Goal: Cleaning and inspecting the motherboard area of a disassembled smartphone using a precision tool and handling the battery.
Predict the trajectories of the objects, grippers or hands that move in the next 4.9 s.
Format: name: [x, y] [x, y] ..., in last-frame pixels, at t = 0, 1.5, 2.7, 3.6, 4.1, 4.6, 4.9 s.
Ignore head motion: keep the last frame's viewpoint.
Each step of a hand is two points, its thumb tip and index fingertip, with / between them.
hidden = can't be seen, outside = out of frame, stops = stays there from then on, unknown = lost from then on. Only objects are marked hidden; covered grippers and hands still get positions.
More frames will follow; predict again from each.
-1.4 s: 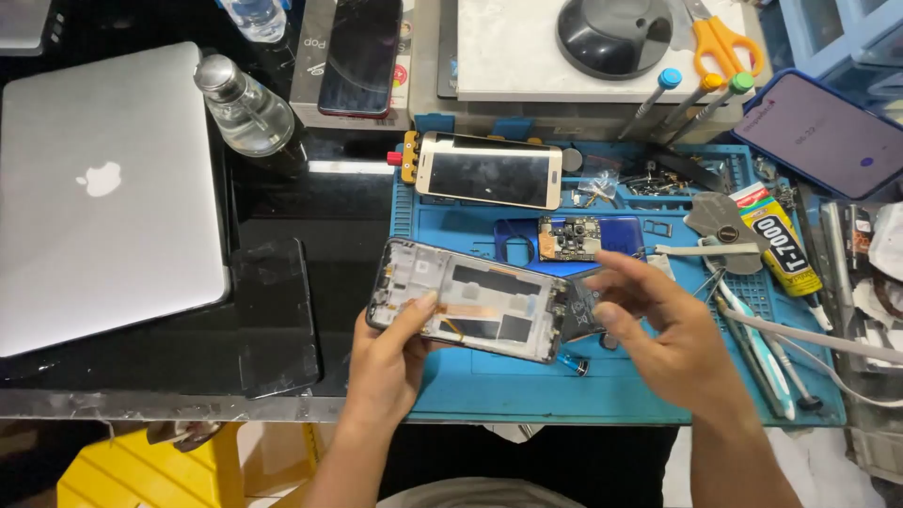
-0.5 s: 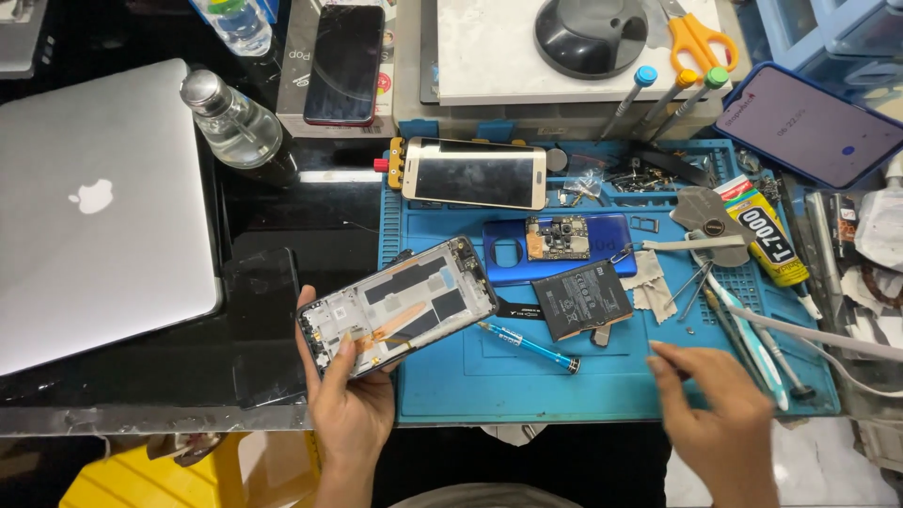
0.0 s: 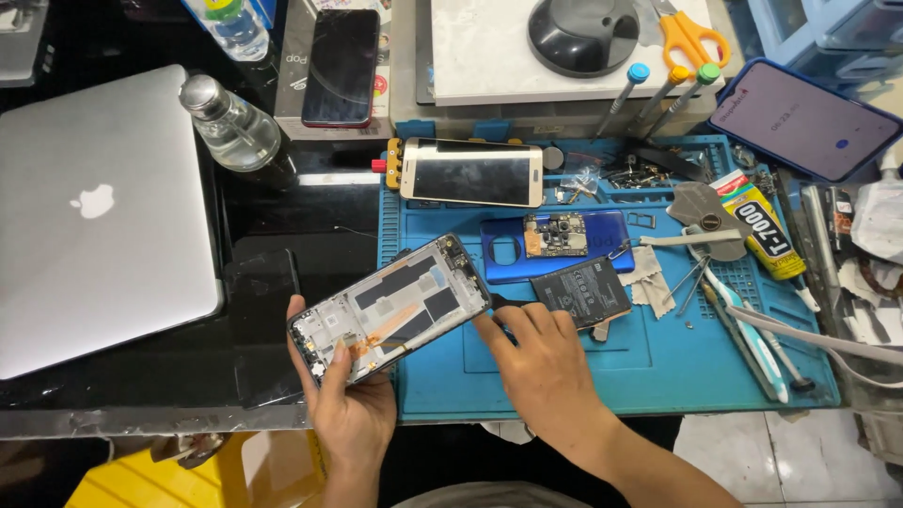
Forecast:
opened smartphone frame: [391, 313] [433, 332] [462, 367] [461, 361] [461, 359] [467, 367] [490, 381]
blue precision screwdriver: hidden [624, 356] [604, 434] [584, 422] [580, 422] [656, 429] [656, 423]
left hand: [343, 346]/[292, 300] [392, 357]/[340, 306] [424, 379]/[380, 327] [422, 371]/[386, 325] [422, 371]/[387, 325] [421, 384]/[389, 329] [432, 390]/[409, 332]
right hand: [507, 335]/[479, 313] [647, 320]/[630, 284] [560, 407]/[572, 393] [553, 397]/[561, 387] [552, 397]/[560, 392] [624, 392]/[622, 393] [606, 386]/[591, 337]

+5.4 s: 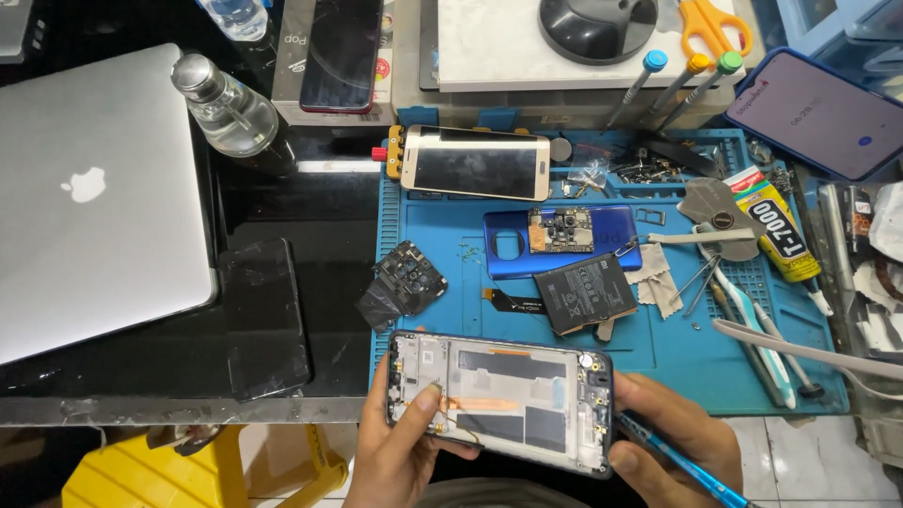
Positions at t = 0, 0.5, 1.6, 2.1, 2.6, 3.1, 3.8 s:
opened smartphone frame: [499, 404] [495, 428] [498, 422] [499, 414] [498, 420] [497, 433] [497, 434]
left hand: [430, 388]/[411, 342] [423, 426]/[389, 364] [427, 415]/[385, 344] [430, 405]/[386, 338] [431, 424]/[374, 351] [435, 442]/[370, 368] [433, 452]/[369, 374]
right hand: [619, 444]/[618, 378] [638, 454]/[620, 384] [639, 432]/[620, 375] [635, 419]/[621, 369] [634, 420]/[622, 371] [638, 430]/[629, 378] [641, 430]/[635, 380]

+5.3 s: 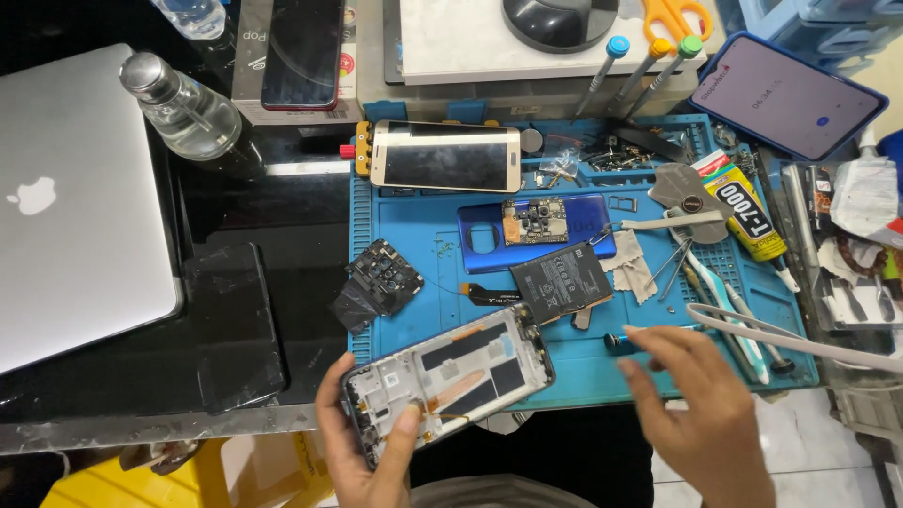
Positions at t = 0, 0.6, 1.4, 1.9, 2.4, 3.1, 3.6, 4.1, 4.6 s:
opened smartphone frame: [449, 385] [476, 392] [515, 412] [512, 400] [501, 390] [500, 386] [501, 386] [505, 388] [506, 392]
silver precision tool with black cap: [758, 332] [758, 332] [758, 332] [758, 332] [757, 332] [756, 332] [764, 326] [757, 416] [605, 342]
left hand: [412, 410]/[347, 359] [444, 424]/[378, 380] [513, 393]/[523, 347] [510, 377]/[521, 332] [496, 370]/[505, 323] [494, 368]/[505, 323] [494, 369]/[505, 324] stops
right hand: [622, 373]/[631, 333] [576, 373]/[590, 309] [557, 338]/[549, 304] [549, 328]/[541, 301] [709, 256]/[703, 230] [756, 337]/[752, 310] [766, 340]/[764, 308] [763, 431]/[747, 392] [632, 366]/[626, 336]

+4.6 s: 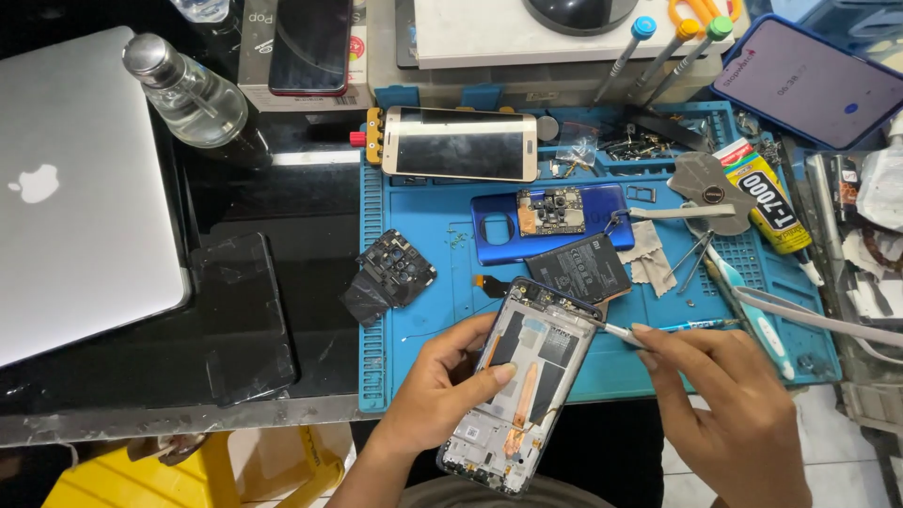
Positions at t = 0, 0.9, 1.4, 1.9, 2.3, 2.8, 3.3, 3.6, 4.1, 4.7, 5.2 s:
opened smartphone frame: [519, 385] [514, 384] [517, 388] [515, 386] [514, 386] [517, 386] [517, 386] [517, 385] [513, 381] [503, 386] [499, 386]
silver precision tool with black cap: [622, 334] [611, 326] [603, 334] [599, 331] [598, 329] [600, 329] [597, 332] [595, 329] [581, 323] [563, 325] [555, 322]
left hand: [510, 368]/[520, 318] [503, 364]/[513, 312] [510, 369]/[520, 317] [506, 369]/[520, 317] [504, 370]/[517, 315] [506, 370]/[517, 316] [503, 370]/[519, 318] [501, 369]/[515, 317] [500, 356]/[492, 284] [508, 319]/[504, 264] [503, 320]/[507, 287]
right hand: [649, 360]/[643, 328] [634, 344]/[635, 322] [627, 354]/[625, 330] [630, 349]/[623, 325] [625, 346]/[619, 324] [627, 345]/[621, 325] [622, 349]/[620, 328] [620, 346]/[619, 327] [606, 342]/[602, 321] [587, 339]/[576, 320] [581, 334]/[570, 315]

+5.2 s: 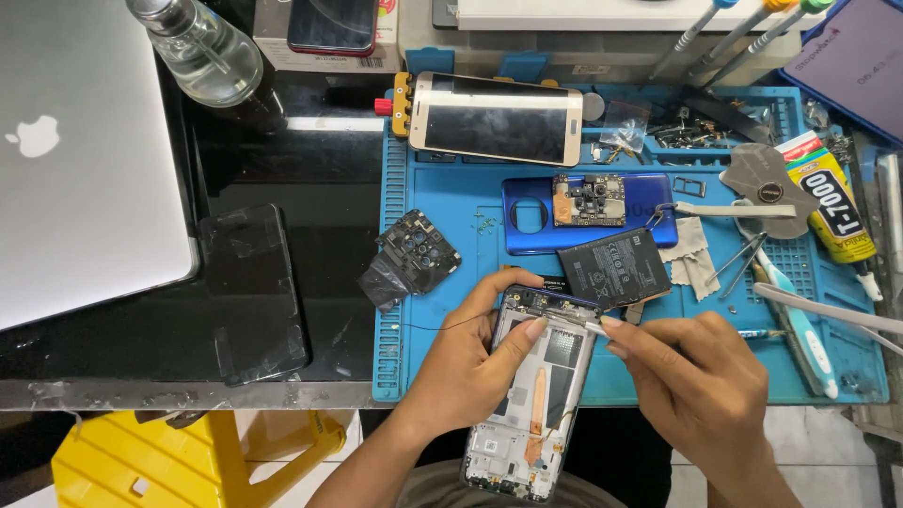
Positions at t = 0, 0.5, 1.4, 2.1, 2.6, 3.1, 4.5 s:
opened smartphone frame: [531, 394] [532, 392] [563, 393] [606, 454] [603, 449] [569, 348] [540, 312]
silver precision tool with black cap: [597, 329] [595, 328] [667, 398] [733, 451] [718, 417] [657, 280] [621, 216]
left hand: [539, 322]/[544, 285] [539, 322]/[542, 284] [548, 378]/[544, 351] [580, 430]/[578, 383] [584, 425]/[583, 374] [563, 275]/[571, 263] [543, 232]/[545, 201]
right hand: [621, 341]/[612, 321] [618, 340]/[612, 323] [679, 406]/[680, 387] [737, 441]/[735, 490] [731, 435]/[734, 398] [673, 300]/[677, 278] [647, 227]/[635, 215]

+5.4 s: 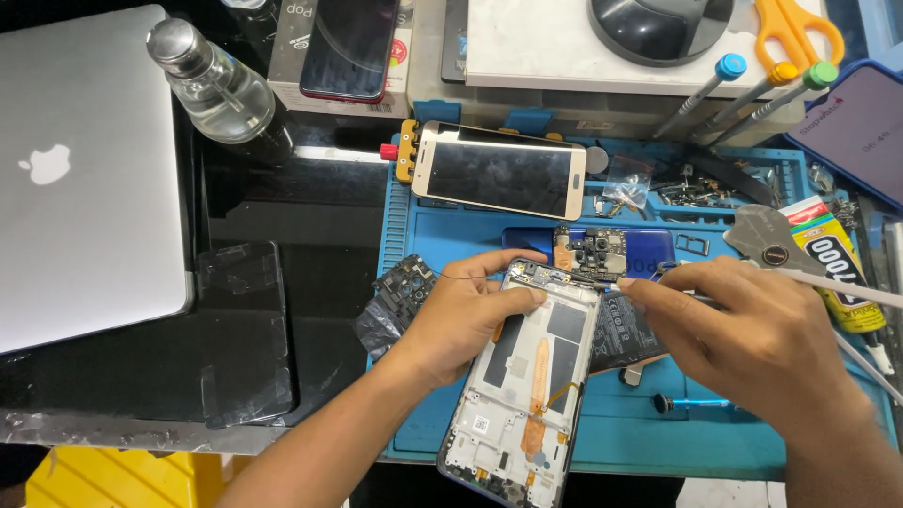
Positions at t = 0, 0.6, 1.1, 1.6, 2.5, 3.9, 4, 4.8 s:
opened smartphone frame: [521, 384] [520, 382] [525, 381] [530, 380] stops
left hand: [542, 293]/[550, 262] [546, 294]/[556, 262] [549, 293]/[557, 261] [549, 292]/[560, 257] [556, 300]/[571, 260] stops
right hand: [650, 304]/[634, 295] [669, 296]/[640, 293] [666, 290]/[644, 290] [664, 305]/[645, 296] [643, 321]/[636, 302] [654, 307]/[633, 297] stops

